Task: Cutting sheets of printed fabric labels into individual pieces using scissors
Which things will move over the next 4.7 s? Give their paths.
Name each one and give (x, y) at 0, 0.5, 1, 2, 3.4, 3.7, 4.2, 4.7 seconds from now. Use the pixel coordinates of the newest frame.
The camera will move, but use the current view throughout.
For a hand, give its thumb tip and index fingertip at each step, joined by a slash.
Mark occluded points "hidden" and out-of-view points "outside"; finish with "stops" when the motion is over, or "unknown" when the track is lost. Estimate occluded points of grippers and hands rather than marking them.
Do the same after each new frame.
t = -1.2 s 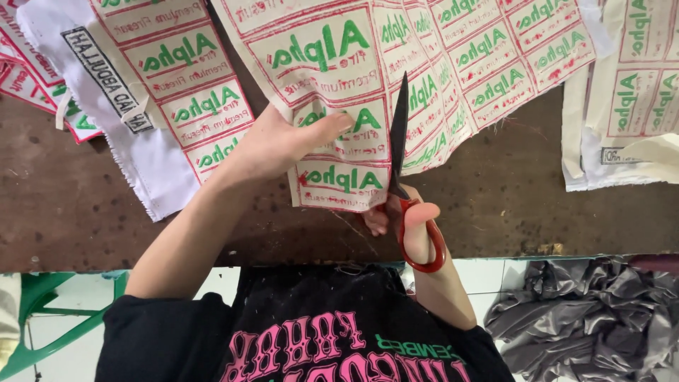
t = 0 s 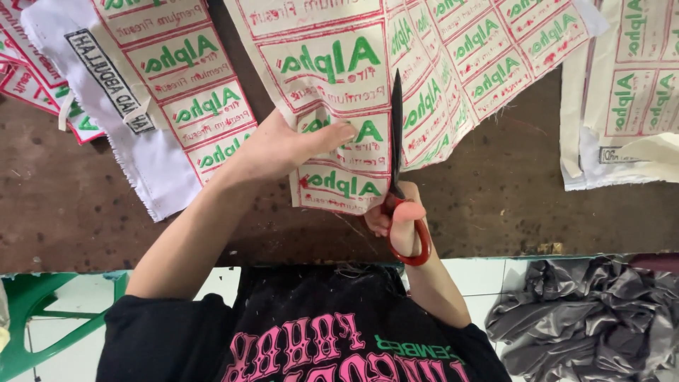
red-handled scissors: (396, 191) (387, 207) (433, 239) (397, 188) (392, 198) (395, 199) (396, 193) (396, 183)
large sheet of Alpha fabric labels: (472, 53) (453, 60) (451, 63) (476, 56) (471, 49) (473, 50) (470, 50) (476, 49)
strip of Alpha fabric labels: (334, 106) (311, 101) (310, 102) (330, 121) (319, 129) (325, 130) (327, 131) (330, 136)
left hand: (344, 132)/(356, 108) (288, 80)/(300, 79) (283, 85)/(298, 88) (318, 104)/(329, 93) (296, 87)/(313, 59) (308, 91)/(324, 61) (301, 96)/(321, 74) (311, 101)/(328, 82)
right hand: (414, 202)/(388, 228) (418, 220)/(377, 249) (477, 274)/(437, 274) (434, 214)/(376, 220) (409, 226)/(379, 217) (420, 230)/(372, 215) (405, 221)/(366, 203) (418, 219)/(364, 207)

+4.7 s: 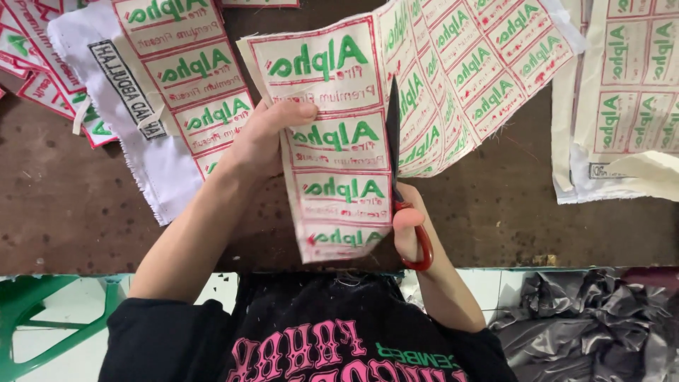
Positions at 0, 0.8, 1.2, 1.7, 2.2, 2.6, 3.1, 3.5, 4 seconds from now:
red-handled scissors: (396, 193) (395, 187) (397, 185) (397, 183) (399, 180) (398, 176) (401, 174) (402, 172) (403, 166)
strip of Alpha fabric labels: (334, 146) (335, 145) (339, 143) (343, 145) (343, 147) (341, 149) (344, 152) (346, 153) (351, 152)
left hand: (318, 113)/(334, 96) (326, 120)/(340, 103) (334, 109)/(344, 96) (345, 109)/(352, 97) (345, 116)/(352, 102) (346, 117)/(353, 102) (349, 123)/(359, 108) (351, 125)/(360, 113) (359, 127)/(364, 111)
right hand: (417, 228)/(364, 216) (412, 211)/(349, 176) (417, 209)/(346, 158) (404, 202)/(345, 136) (426, 207)/(362, 129) (420, 198)/(353, 129) (413, 201)/(351, 140) (413, 196)/(351, 139) (406, 191)/(348, 132)

